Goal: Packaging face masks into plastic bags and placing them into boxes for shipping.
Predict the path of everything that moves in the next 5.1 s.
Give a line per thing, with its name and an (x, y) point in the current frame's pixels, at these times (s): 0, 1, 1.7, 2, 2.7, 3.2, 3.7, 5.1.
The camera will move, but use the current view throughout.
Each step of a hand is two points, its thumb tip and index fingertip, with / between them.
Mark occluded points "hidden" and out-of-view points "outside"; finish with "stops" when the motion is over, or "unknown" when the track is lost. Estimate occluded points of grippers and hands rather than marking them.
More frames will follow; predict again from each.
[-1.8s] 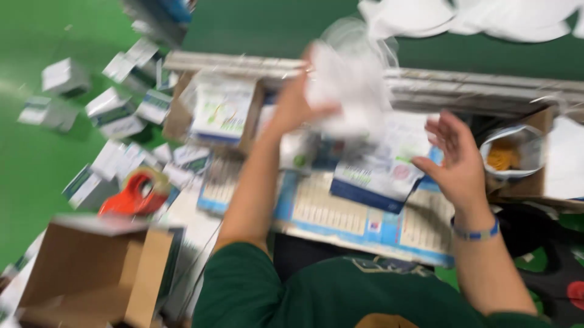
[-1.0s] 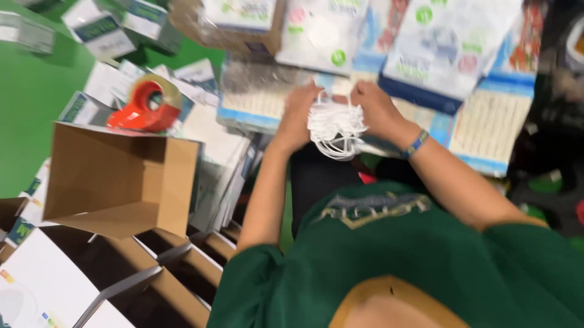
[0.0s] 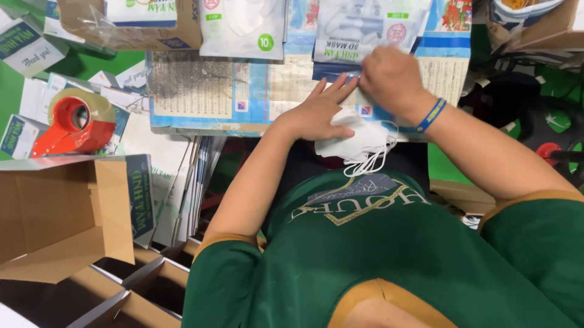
stack of white face masks: (358, 139) (340, 105) (317, 86) hidden hidden hidden hidden hidden
white and blue mask pouch: (367, 35) (384, 47) (364, 74) (357, 176) (315, 92) (316, 29) (324, 24) (257, 13)
left hand: (351, 138)/(355, 86) (326, 101)/(333, 83) (326, 101)/(331, 88) (352, 182)/(366, 166) (284, 58)/(283, 50) outside (279, 7)/outside (272, 20)/outside
right hand: (368, 73)/(371, 69) (375, 70)/(363, 62) (331, 123)/(324, 90) (347, 178)/(339, 148) (325, 51)/(326, 47) outside outside (334, 34)/(313, 18)

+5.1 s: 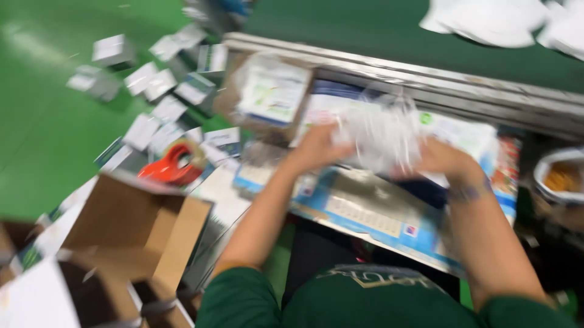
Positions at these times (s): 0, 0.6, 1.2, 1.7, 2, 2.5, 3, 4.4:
stack of white face masks: (381, 135) (357, 202) (337, 272) (399, 251) (403, 251) (397, 218) (420, 215) hidden
white and blue mask pouch: (452, 146) (452, 146) (452, 146) (430, 171) (436, 172) (431, 187) (425, 207) (356, 128)
left hand: (358, 146)/(352, 121) (346, 206)/(346, 184) (331, 244)/(343, 235) (401, 243)/(398, 231) (404, 245)/(403, 232) (391, 209)/(399, 193) (383, 225)/(393, 213) (368, 114)/(359, 98)
right hand: (403, 168)/(387, 151) (355, 205)/(358, 187) (416, 219)/(421, 205) (422, 200)/(425, 194) (417, 183)/(421, 170) (424, 203)/(418, 190) (383, 246)/(386, 220) (384, 117)/(400, 106)

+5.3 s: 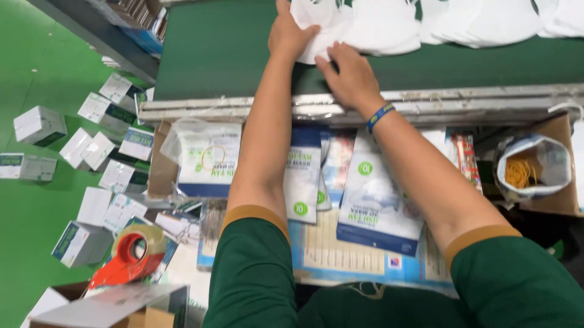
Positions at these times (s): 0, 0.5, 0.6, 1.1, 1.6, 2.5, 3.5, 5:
stack of white face masks: (321, 27) (323, 250) (318, 275) (328, 292) (368, 317) (349, 284) hidden hidden
white and blue mask pouch: (383, 196) (383, 196) (383, 196) (383, 196) (377, 207) (423, 270) outside hidden
bundle of filled mask pouches: (303, 177) (303, 177) (303, 177) (303, 177) (303, 177) (303, 177) (303, 177) (309, 265)
left hand: (313, 22)/(286, 10) (302, 262)/(290, 226) (304, 275)/(285, 238) outside/(287, 275) (355, 311)/(354, 258) (352, 274)/(352, 255) outside/(375, 326) (309, 310)/(245, 249)
right hand: (319, 63)/(330, 50) (348, 270)/(325, 245) (321, 285)/(304, 256) (324, 311)/(318, 284) (388, 255)/(387, 248) (377, 304)/(372, 277) outside/(388, 318) (336, 293)/(321, 254)

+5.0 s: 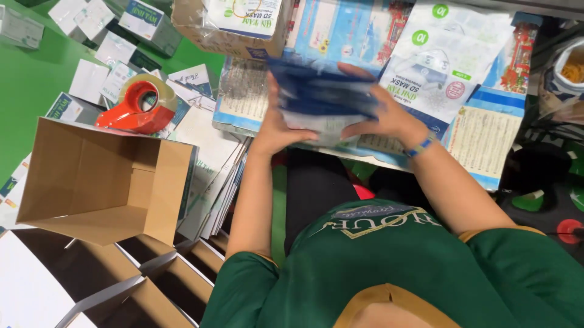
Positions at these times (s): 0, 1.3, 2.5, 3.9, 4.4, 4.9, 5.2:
bundle of filled mask pouches: (324, 100) (68, 187) (126, 148) (141, 180) stops
stack of white face masks: hidden hidden hidden outside (349, 120) (351, 118) (379, 112)
left hand: (317, 143)/(265, 70) (44, 188)/(48, 170) (142, 147)/(101, 136) outside (337, 133)/(329, 94) (337, 119)/(331, 95) (346, 130)/(341, 93)
right hand: (345, 134)/(339, 87) (332, 164)/(310, 147) (374, 175)/(357, 152) outside (346, 129)/(345, 102) (349, 123)/(354, 110) (359, 132)/(354, 121)

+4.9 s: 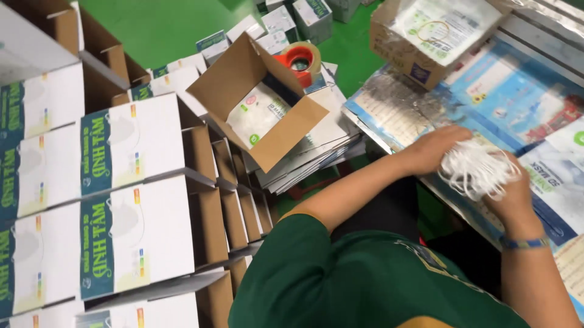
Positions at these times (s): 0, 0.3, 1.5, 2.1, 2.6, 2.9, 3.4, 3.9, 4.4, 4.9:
stack of white face masks: (477, 169) (523, 174) (503, 242) (497, 186) hidden hidden hidden hidden hidden hidden
white and blue mask pouch: (557, 173) (557, 173) outside outside (477, 267) (509, 252) (479, 120) (474, 113) stops
stack of white face masks: hidden hidden hidden hidden hidden hidden hidden outside outside (499, 206)
left hand: (461, 161)/(471, 137) (477, 172)/(492, 137) (503, 231)/(507, 227) (517, 175)/(521, 168) (469, 268)/(485, 268) (515, 227)/(529, 191) (513, 93)/(536, 70) outside outside (486, 197)/(504, 176)
right hand: (472, 172)/(485, 163) (483, 183)/(483, 171) (562, 180)/(563, 171) (522, 199)/(550, 171) (492, 258)/(499, 221) (515, 244)/(514, 240) outside outside outside (498, 206)/(522, 192)

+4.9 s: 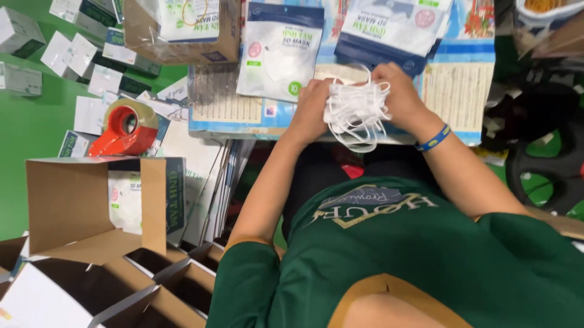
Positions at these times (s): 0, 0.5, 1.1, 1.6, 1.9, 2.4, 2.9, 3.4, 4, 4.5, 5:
stack of white face masks: (356, 109) (384, 88) (375, 137) (368, 117) (351, 100) (344, 113) hidden hidden hidden hidden hidden
white and blue mask pouch: (391, 29) (391, 29) (383, 33) (392, 29) (392, 38) (387, 86) (406, 185) (388, 160) (288, 68) (285, 45) (281, 35)
left hand: (343, 111)/(339, 84) (360, 118)/(350, 87) (367, 133)/(372, 83) (346, 117)/(357, 100) (346, 91)/(350, 71) (348, 121)/(360, 106) (401, 210)/(415, 198) (358, 161)/(367, 141) (289, 28)/(292, 21) (300, 66)/(283, 34) (304, 76)/(295, 46)
right hand: (356, 109)/(361, 85) (372, 122)/(370, 94) (381, 81)/(381, 70) (387, 54)/(374, 53) (373, 73)/(365, 56) (356, 130)/(346, 103) (387, 196)/(359, 151) (382, 151)/(375, 143) (350, 73)/(350, 44) (395, 71)/(395, 35) (395, 102)/(425, 62)

